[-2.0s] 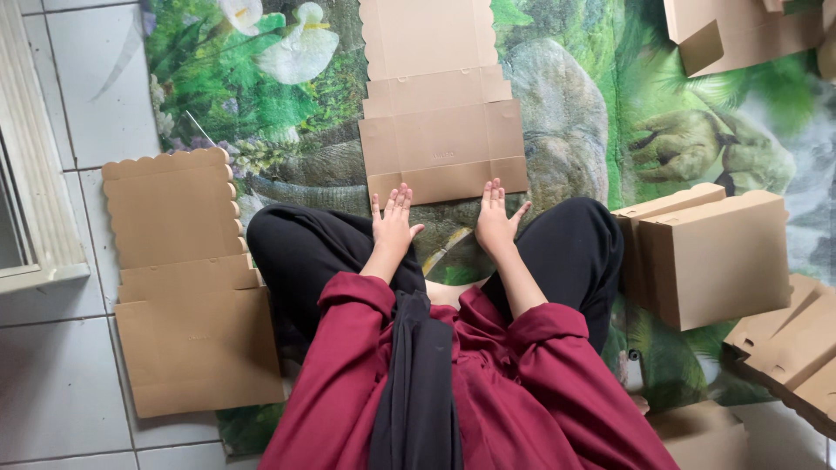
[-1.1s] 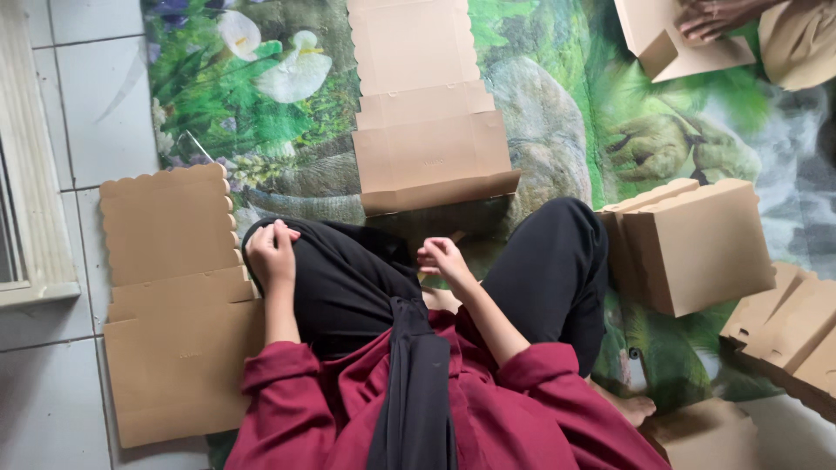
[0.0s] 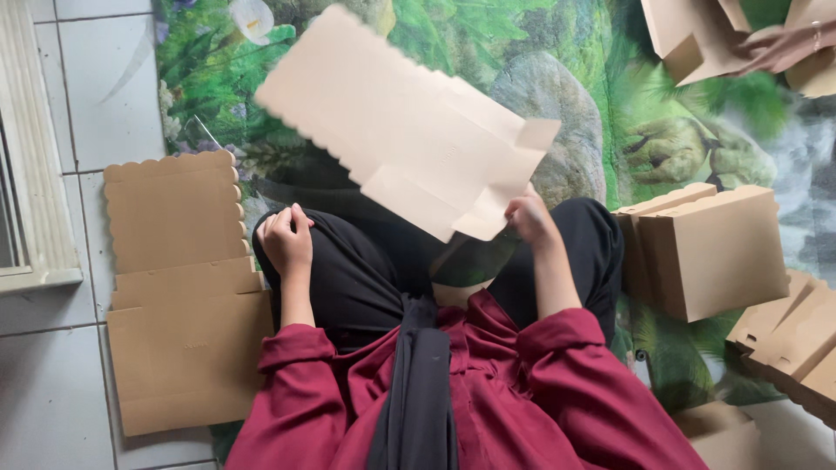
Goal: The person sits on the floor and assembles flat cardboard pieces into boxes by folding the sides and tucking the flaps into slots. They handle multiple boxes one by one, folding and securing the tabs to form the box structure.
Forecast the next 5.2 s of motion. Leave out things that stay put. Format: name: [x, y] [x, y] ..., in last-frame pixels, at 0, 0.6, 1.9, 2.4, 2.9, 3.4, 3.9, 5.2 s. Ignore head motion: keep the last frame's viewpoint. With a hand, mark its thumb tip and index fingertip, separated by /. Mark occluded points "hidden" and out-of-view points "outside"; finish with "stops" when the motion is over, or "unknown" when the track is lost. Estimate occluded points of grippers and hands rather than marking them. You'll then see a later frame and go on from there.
scalloped brown cardboard box blank: [408, 127] [387, 136] [396, 157] [393, 148] [400, 144] [400, 146] [397, 148] [395, 154]
left hand: [295, 206]/[303, 229] [295, 206]/[303, 229] [427, 233]/[424, 198] [416, 193]/[424, 190] [457, 213]/[464, 192] [456, 225]/[454, 190] [452, 225]/[453, 189] [426, 201]/[426, 190]
right hand: [503, 211]/[509, 181] [454, 234]/[447, 181] [489, 211]/[466, 206] [485, 199]/[486, 189] [477, 181]/[489, 185] [494, 192]/[482, 178] [460, 221]/[460, 195] [488, 228]/[484, 195]

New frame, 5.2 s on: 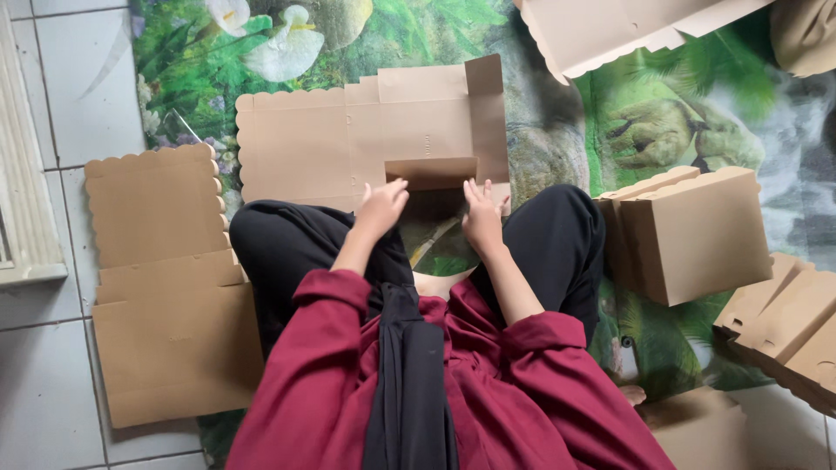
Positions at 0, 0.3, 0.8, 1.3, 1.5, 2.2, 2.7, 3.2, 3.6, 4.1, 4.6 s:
scalloped brown cardboard box blank: [374, 144] [371, 143] [375, 138] [401, 130] [404, 129] [399, 125] [399, 117] [401, 116] [405, 120] [405, 126] [403, 127]
left hand: [406, 191]/[406, 180] [281, 207]/[292, 231] [281, 208]/[292, 230] [282, 204]/[291, 226] [284, 201]/[292, 225] [400, 203]/[398, 185] [397, 173]/[378, 159] [397, 197]/[403, 173] [399, 199]/[404, 174] [388, 204]/[393, 168] [243, 218]/[249, 215]
right hand: [470, 217]/[465, 183] [422, 204]/[422, 177] [397, 182]/[396, 178] [422, 214]/[417, 187] [423, 214]/[416, 172] [423, 180]/[427, 178] [426, 190]/[406, 169] [422, 189]/[408, 167] [445, 196]/[418, 175] [441, 199]/[423, 177] [430, 225]/[427, 231]

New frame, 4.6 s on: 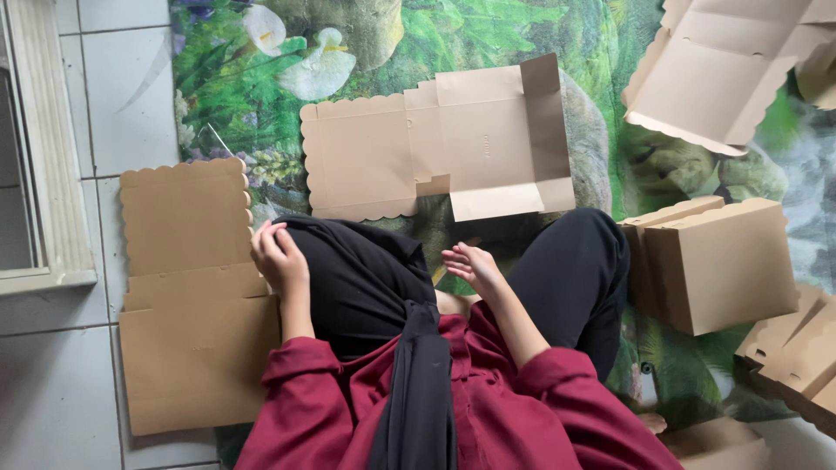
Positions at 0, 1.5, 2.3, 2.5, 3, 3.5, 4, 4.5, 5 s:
scalloped brown cardboard box blank: [434, 146] [487, 110] [447, 122] [407, 137] [406, 137] [402, 137] [403, 136] stops
left hand: [279, 230]/[284, 227] [280, 224]/[288, 225] [279, 227]/[288, 227] [279, 228]/[288, 226] [281, 225]/[291, 225] [282, 223]/[292, 223] [285, 222]/[293, 221] [335, 211]/[350, 190] [462, 174]/[468, 155]
right hand: [457, 243]/[453, 248] [427, 200]/[458, 223] [474, 227]/[484, 201] [487, 217]/[501, 202] [489, 211]/[498, 178] [486, 218]/[472, 185] [469, 212]/[464, 181] [472, 201]/[468, 163] [481, 183]/[474, 162]

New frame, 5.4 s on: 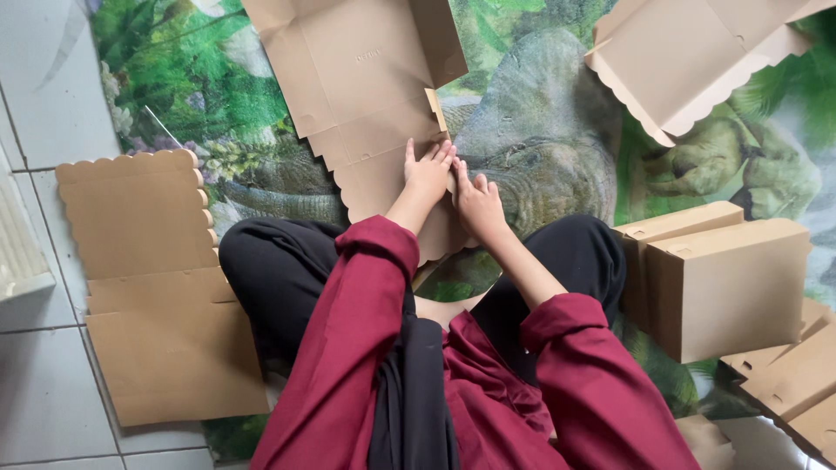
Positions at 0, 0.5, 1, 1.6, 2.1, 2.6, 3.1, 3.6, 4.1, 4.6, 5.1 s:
scalloped brown cardboard box blank: [372, 123] [374, 119] [374, 120] [373, 124] [377, 135] [382, 138] [378, 144] [397, 130] [395, 126] [394, 126] [394, 118]
left hand: [439, 171]/[454, 149] [446, 169]/[452, 148] [445, 171]/[452, 148] [440, 202]/[451, 196] [435, 270]/[453, 244] [411, 249]/[430, 227] [421, 280]/[421, 255] [411, 251]/[416, 249] [412, 224]/[412, 225] [424, 251]/[436, 233] [417, 252]/[435, 227]
right hand: [461, 199]/[458, 165] [474, 234]/[468, 193] [477, 272]/[474, 223] [490, 255]/[496, 221] [474, 256]/[461, 230] [469, 263]/[468, 232] [438, 260]/[428, 239] [467, 241]/[453, 226] [451, 221]/[463, 220] [458, 218]/[459, 212] [459, 263]/[437, 221]

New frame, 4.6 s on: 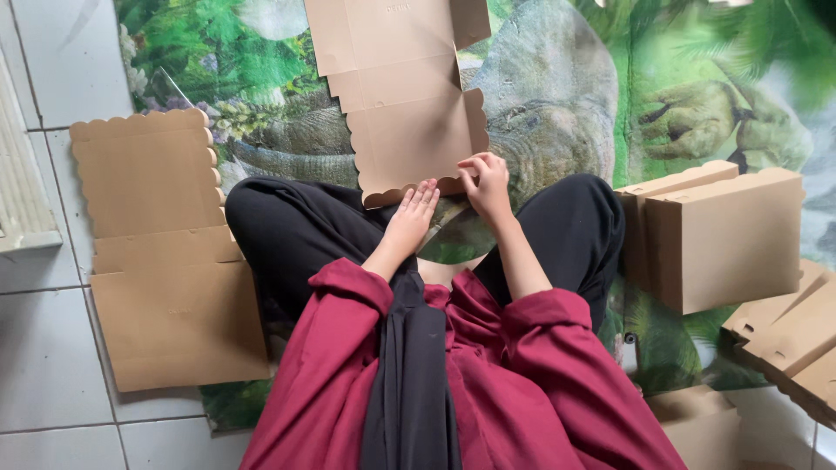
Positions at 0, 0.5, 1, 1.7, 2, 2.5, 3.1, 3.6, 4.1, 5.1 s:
scalloped brown cardboard box blank: [398, 81] [398, 78] [396, 77] [391, 72] [390, 73] [392, 81] [339, 103] [348, 127] [364, 115] [381, 113]
left hand: [427, 209]/[439, 189] [420, 216]/[438, 191] [427, 211]/[436, 187] [427, 220]/[405, 187] [409, 180]/[405, 180] [269, 222]/[292, 251] [284, 215]/[304, 244] [293, 214]/[310, 241] [324, 198]/[318, 219] [430, 162]/[434, 162]
right hand: [460, 172]/[461, 167] [461, 219]/[440, 176] [460, 223]/[448, 179] [459, 218]/[445, 175] [461, 211]/[442, 177] [379, 215]/[375, 191] [466, 189]/[463, 210] [427, 214]/[427, 195] [451, 188]/[444, 180] [478, 167]/[493, 164]

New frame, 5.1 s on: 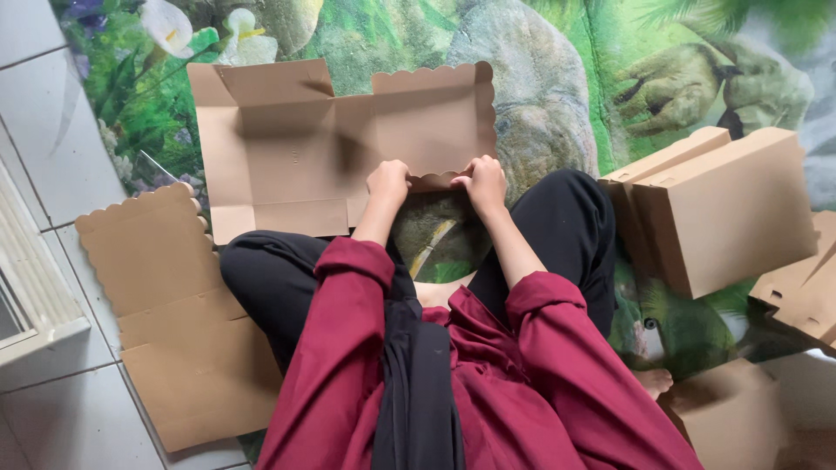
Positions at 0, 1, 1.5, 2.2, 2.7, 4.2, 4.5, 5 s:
scalloped brown cardboard box blank: [347, 150] [347, 146] [342, 145] [344, 138] [389, 134] [397, 123] stops
left hand: [408, 185]/[412, 184] [437, 212]/[442, 182] [422, 207]/[407, 181] [340, 190]/[347, 183] [228, 274]/[254, 282] [227, 269]/[252, 282] [294, 231]/[302, 246] [409, 199]/[415, 170]
right hand: [452, 184]/[467, 178] [447, 209]/[443, 185] [459, 219]/[441, 186] [461, 222]/[445, 181] [437, 194]/[418, 168] [411, 159]/[420, 160] [411, 150]/[422, 152] [449, 156]/[428, 144]

